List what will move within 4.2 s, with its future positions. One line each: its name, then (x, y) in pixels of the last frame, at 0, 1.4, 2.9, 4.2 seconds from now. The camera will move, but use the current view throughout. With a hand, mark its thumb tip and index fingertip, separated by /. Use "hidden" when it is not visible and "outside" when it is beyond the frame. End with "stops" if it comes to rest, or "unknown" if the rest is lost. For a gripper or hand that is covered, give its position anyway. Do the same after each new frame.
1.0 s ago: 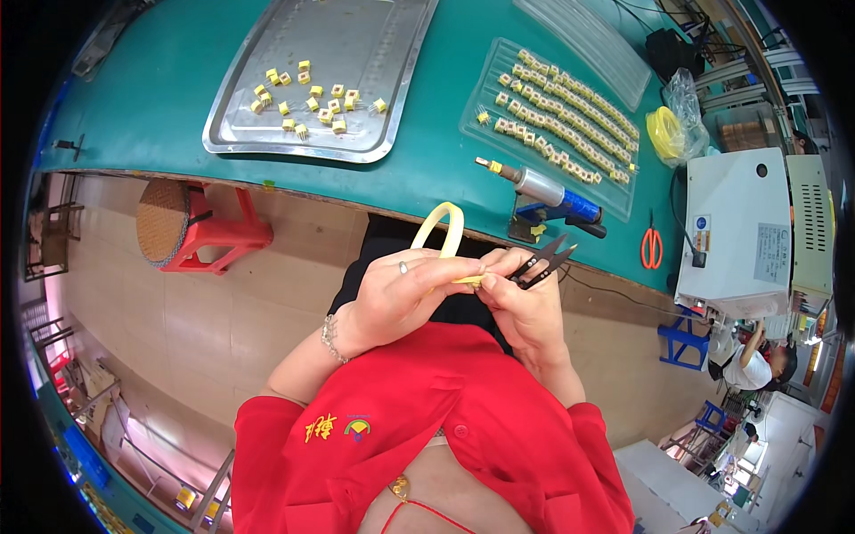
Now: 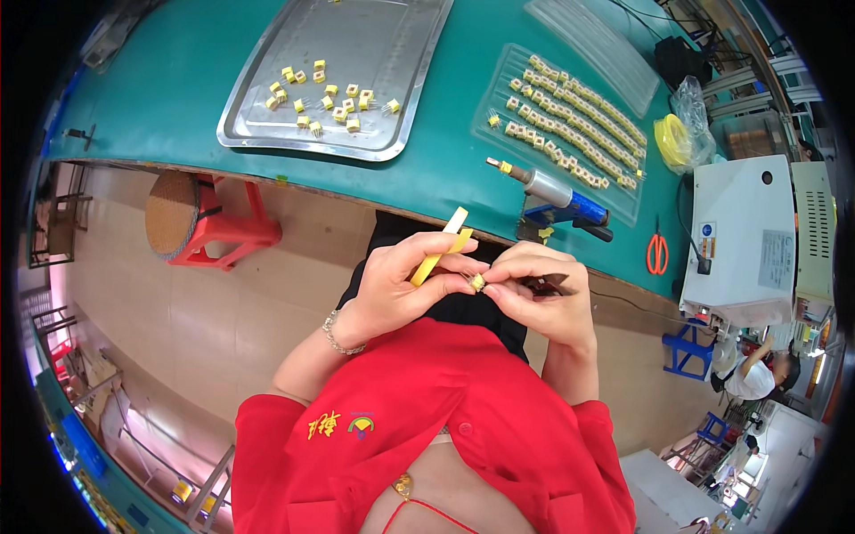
small yellow transformer with pins: (477, 282) (479, 271) (479, 270) (468, 257)
black thread snips: (542, 284) (538, 275) (538, 264) (534, 261)
left hand: (462, 279)/(466, 244) (463, 272)/(464, 236) (471, 277)/(464, 243) (457, 261)/(450, 218)
right hand: (494, 290)/(491, 276) (482, 285)/(491, 266) (489, 281)/(493, 257) (479, 280)/(485, 247)

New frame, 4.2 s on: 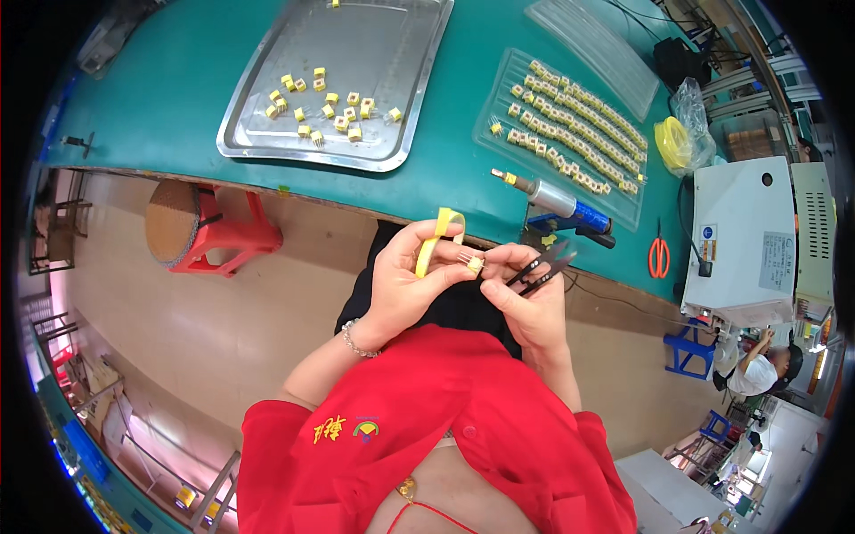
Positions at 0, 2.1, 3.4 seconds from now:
small yellow transformer with pins: (474, 266) (457, 262) (470, 273)
black thread snips: (540, 270) (502, 265) (498, 279)
right hand: (485, 289)/(490, 256) (493, 271)/(489, 245) (483, 284)/(490, 272)

